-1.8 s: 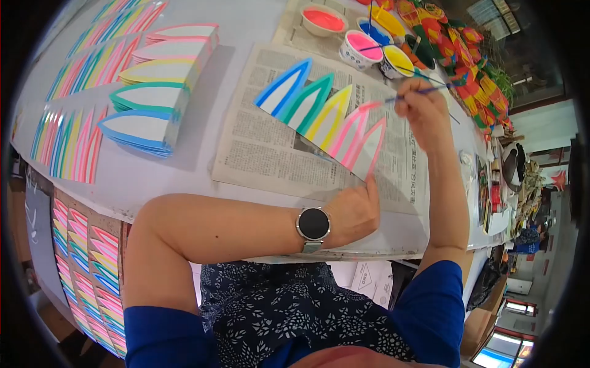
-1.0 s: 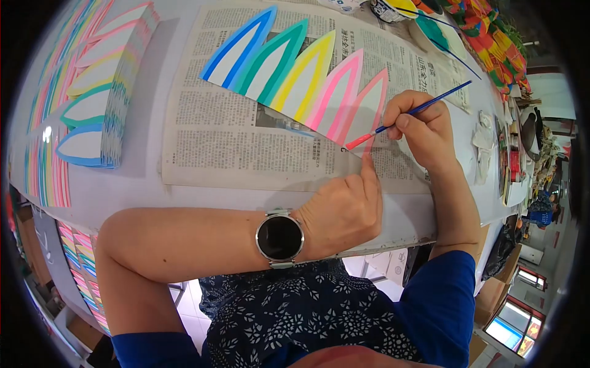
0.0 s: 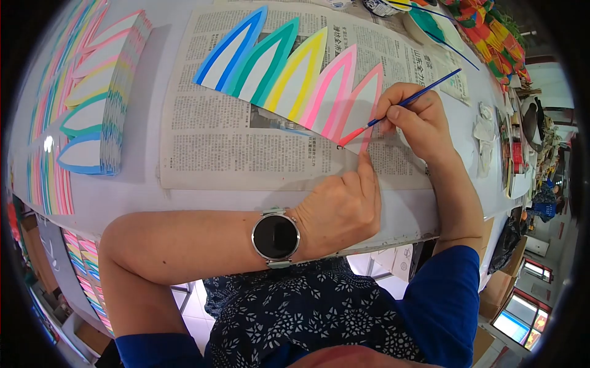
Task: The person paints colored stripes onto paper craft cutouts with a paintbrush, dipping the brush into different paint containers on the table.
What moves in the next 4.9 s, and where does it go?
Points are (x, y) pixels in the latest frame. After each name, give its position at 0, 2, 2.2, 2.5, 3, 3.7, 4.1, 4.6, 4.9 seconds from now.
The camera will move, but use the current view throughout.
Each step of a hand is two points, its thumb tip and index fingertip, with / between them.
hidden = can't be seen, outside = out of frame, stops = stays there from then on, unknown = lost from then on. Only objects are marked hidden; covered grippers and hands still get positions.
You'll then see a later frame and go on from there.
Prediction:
blue-handled paintbrush with red bristles: (400, 106) (430, 70) (432, 70) (443, 81) (414, 111) (414, 110) (416, 103) (422, 93) (425, 86)
right hand: (388, 113)/(378, 114) (418, 67)/(407, 66) (419, 66)/(408, 65) (436, 77)/(422, 72) (396, 128)/(387, 126) (398, 125)/(387, 125) (398, 118)/(387, 118) (405, 103)/(394, 103) (408, 93)/(396, 94)

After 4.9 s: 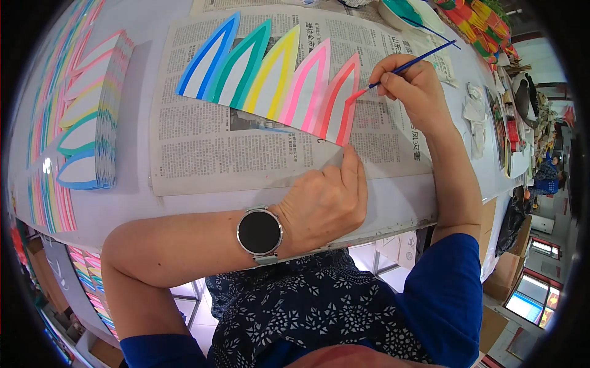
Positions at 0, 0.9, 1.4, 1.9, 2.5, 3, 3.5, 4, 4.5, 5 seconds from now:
blue-handled paintbrush with red bristles: (401, 70) (412, 55) (402, 81) (391, 104) (395, 83) (404, 65) (410, 57) (413, 62) (414, 73) (390, 94)
right hand: (383, 79)/(372, 81) (390, 58)/(380, 57) (382, 85)/(370, 84) (366, 114)/(356, 117) (373, 88)/(361, 90) (384, 66)/(371, 69) (392, 54)/(380, 57) (392, 60)/(381, 63) (399, 73)/(385, 75) (372, 109)/(362, 108)

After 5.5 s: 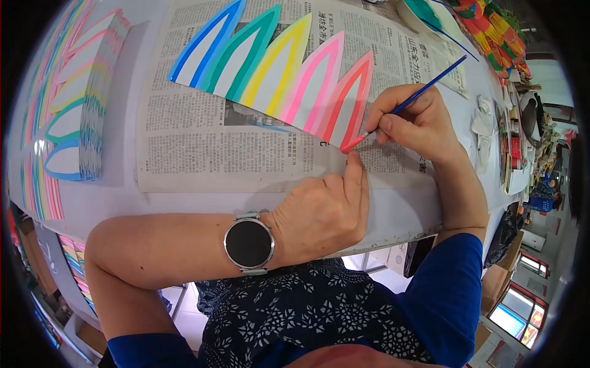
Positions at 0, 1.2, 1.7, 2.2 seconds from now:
blue-handled paintbrush with red bristles: (404, 104) (421, 72) (427, 63) (431, 57)
right hand: (382, 123)/(371, 126) (397, 81)/(385, 82) (401, 68)/(388, 67) (406, 59)/(395, 56)

